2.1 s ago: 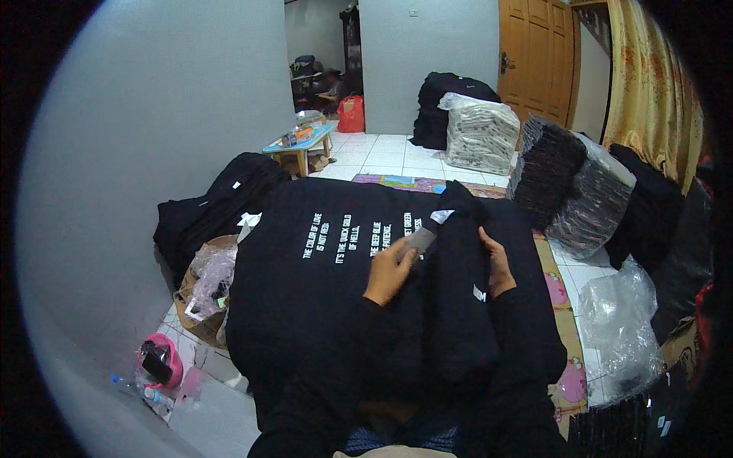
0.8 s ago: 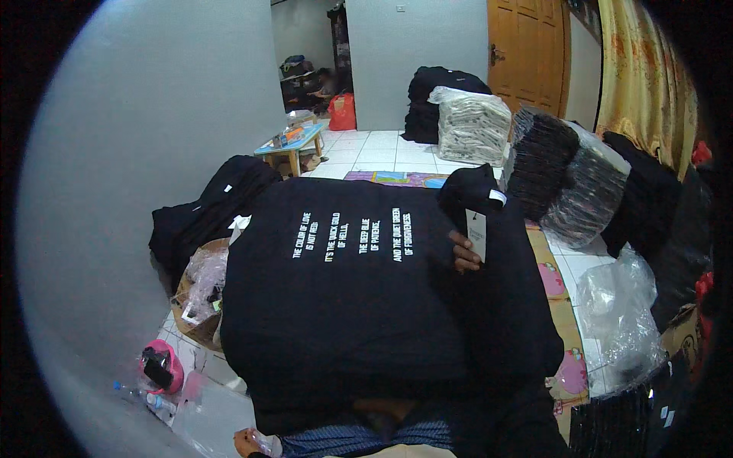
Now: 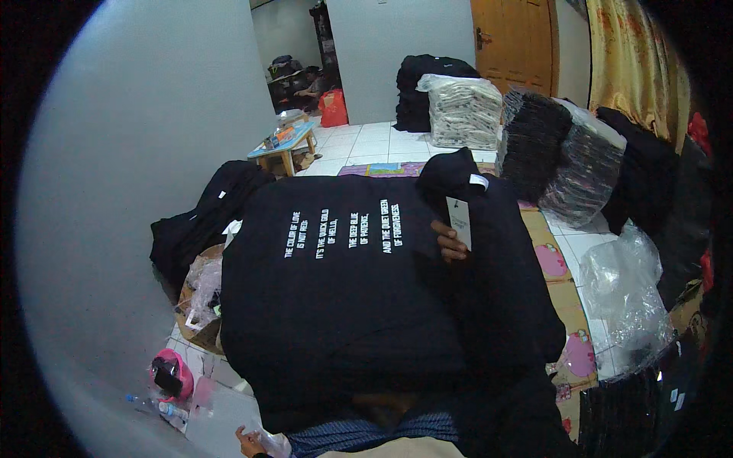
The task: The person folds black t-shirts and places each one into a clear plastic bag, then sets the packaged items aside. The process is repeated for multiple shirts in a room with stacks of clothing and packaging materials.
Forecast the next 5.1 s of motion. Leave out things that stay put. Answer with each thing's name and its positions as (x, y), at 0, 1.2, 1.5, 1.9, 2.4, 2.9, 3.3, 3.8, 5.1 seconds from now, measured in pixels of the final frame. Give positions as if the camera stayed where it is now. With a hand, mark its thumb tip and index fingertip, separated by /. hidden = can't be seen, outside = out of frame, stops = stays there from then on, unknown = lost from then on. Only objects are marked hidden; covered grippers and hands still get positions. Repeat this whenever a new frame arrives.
folded black t-shirt: (483, 254) (473, 258) (483, 251) (469, 256) (439, 287) (469, 285) (494, 262) (503, 250) (489, 240)
clear plastic bag: (268, 442) (175, 394) (269, 250) (350, 228) (363, 211) (422, 214) (483, 207) (512, 213) (471, 206)
left hand: (248, 431)/(245, 429) (196, 342)/(165, 323) (314, 267)/(294, 213) (372, 250)/(395, 224) (386, 218)/(400, 182) (439, 281)/(489, 255) (464, 259)/(459, 252) (460, 290)/(460, 274) (466, 358)/(463, 290)
right hand: (452, 220)/(435, 222) (436, 222)/(419, 222) (430, 227)/(412, 226) (430, 230)/(413, 229) (407, 249)/(403, 245) (437, 219)/(447, 212) (491, 207)/(462, 216) (488, 225)/(457, 233) (466, 166)/(462, 173)

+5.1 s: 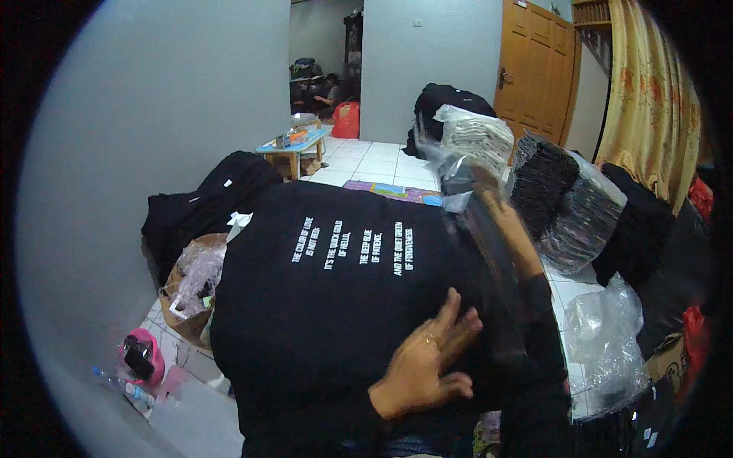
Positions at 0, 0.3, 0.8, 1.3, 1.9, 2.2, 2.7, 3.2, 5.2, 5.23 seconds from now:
folded black t-shirt: (493, 275) (457, 301) (489, 296) (447, 298) (433, 299) (441, 302) (437, 308) (437, 305) (420, 309) (421, 312)
clear plastic bag: (481, 240) (452, 274) (447, 263) (428, 262) (424, 273) (426, 273) (425, 279) (423, 275) (429, 280) (430, 282)
left hand: (472, 381)/(478, 318) (408, 253)/(384, 232) (393, 249)/(376, 220) (381, 233)/(362, 222) (361, 246)/(339, 227) (364, 245)/(364, 229) (362, 246)/(360, 230) (364, 252)/(361, 234) (292, 175)/(307, 170) (291, 168)/(306, 163)
right hand: (484, 202)/(477, 207) (455, 266)/(460, 258) (483, 253)/(477, 238) (430, 245)/(417, 235) (395, 261)/(385, 237) (436, 248)/(428, 228) (473, 316)/(479, 289) (384, 327)/(371, 295) (602, 237)/(591, 213) (595, 227)/(582, 203)

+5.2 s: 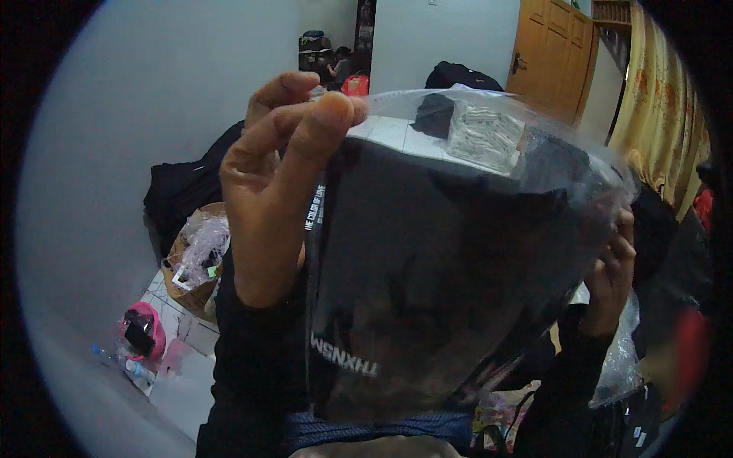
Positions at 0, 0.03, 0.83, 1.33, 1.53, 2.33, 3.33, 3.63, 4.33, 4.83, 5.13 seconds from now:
folded black t-shirt: (441, 281) (441, 284) (418, 260) (418, 260) (418, 260) (418, 260) (425, 278) (425, 278) (422, 266) stops
clear plastic bag: (452, 252) (452, 254) (421, 269) (418, 267) (418, 266) (417, 274) (427, 285) (427, 287) (423, 284) stops
left hand: (339, 127)/(349, 126) (335, 121)/(347, 120) (346, 325)/(334, 305) (361, 347)/(358, 344) (355, 349)/(356, 348) (331, 334)/(334, 318) (407, 250)/(399, 224) (393, 244)/(384, 219) (378, 289)/(380, 258) (356, 354)/(360, 340) (365, 358)/(357, 355)
right hand: (615, 227)/(607, 203) (609, 217)/(599, 192) (506, 325)/(505, 328) (367, 346)/(369, 335) (364, 349)/(368, 338) (612, 353)/(621, 350) (430, 258)/(444, 230) (426, 264)/(445, 241) (517, 337)/(522, 324) (572, 335)/(576, 315) (503, 347)/(497, 338)

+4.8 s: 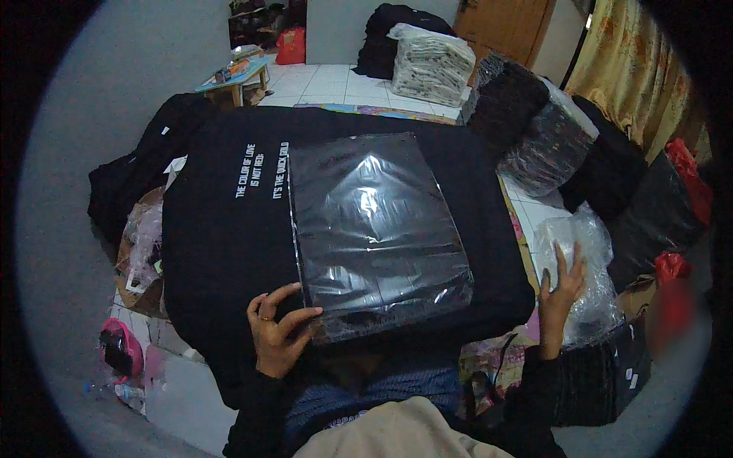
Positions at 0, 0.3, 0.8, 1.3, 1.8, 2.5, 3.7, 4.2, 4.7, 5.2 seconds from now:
clear plastic bag: (376, 236) (374, 233) (366, 230) (363, 225) (362, 214) stops
left hand: (316, 326)/(316, 311) (326, 328)/(316, 328) (297, 317)/(288, 322) (296, 310)/(285, 315) (269, 272)/(263, 256) (353, 173)/(338, 148) (348, 175)/(334, 152) stops
right hand: (550, 276)/(553, 256) (477, 295)/(468, 287) (463, 309)/(465, 304) (465, 290)/(465, 292) (471, 251)/(479, 248) (357, 171)/(368, 147) unknown

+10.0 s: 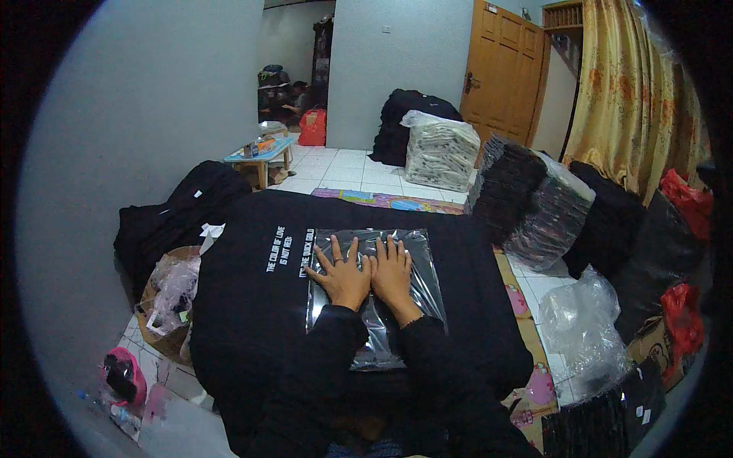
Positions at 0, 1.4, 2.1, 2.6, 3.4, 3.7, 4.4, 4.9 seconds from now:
folded black t-shirt: (376, 298) (376, 298) (376, 298) (374, 298) (379, 286) (409, 139) (388, 300) (393, 307)
clear plastic bag: (376, 298) (376, 298) (376, 298) (374, 298) (379, 286) (409, 139) (388, 300) (393, 307)
left hand: (366, 260)/(354, 240) (366, 259)/(354, 240) (367, 259)/(353, 238) (282, 241)/(285, 234) (288, 245)/(294, 238) (294, 242)/(298, 236) (329, 254)/(314, 235) (301, 247)/(299, 243)
right hand: (370, 258)/(380, 240) (372, 259)/(381, 240) (372, 258)/(381, 239) (372, 260)/(382, 238) (426, 218)/(434, 218) (495, 149)/(501, 138) (440, 359)/(430, 365) (457, 339)/(462, 329)

